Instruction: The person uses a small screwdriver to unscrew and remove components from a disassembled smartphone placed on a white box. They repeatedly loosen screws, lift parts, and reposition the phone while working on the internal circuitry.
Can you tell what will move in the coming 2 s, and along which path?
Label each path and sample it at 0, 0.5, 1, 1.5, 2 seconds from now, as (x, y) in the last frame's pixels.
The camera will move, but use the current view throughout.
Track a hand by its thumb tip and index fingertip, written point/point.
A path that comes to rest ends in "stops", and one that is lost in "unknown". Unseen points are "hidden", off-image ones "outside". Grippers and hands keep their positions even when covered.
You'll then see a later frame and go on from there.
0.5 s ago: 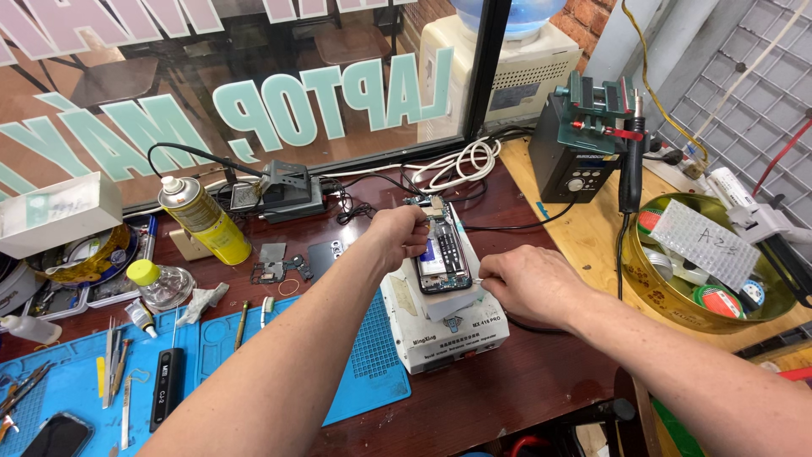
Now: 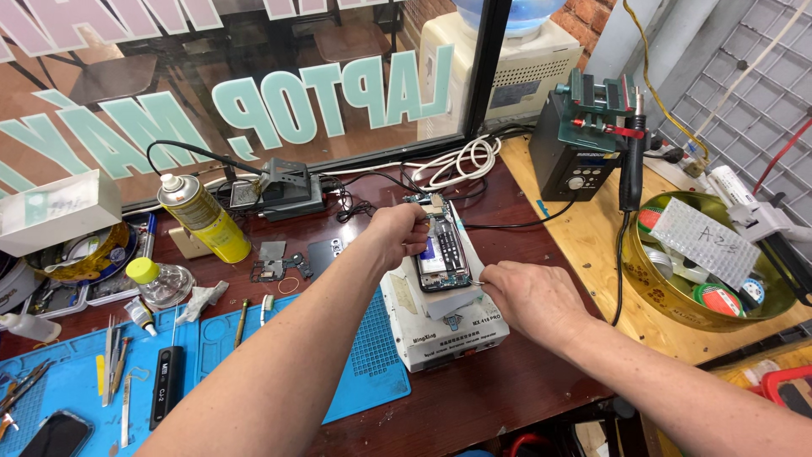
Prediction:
small thin metal screwdriver: (480, 282) (481, 285) (468, 270) (455, 276) hidden
right hand: (485, 288)/(489, 283) (489, 290)/(489, 284) (478, 279)/(479, 274) (467, 281)/(460, 272) (459, 275)/(449, 270)

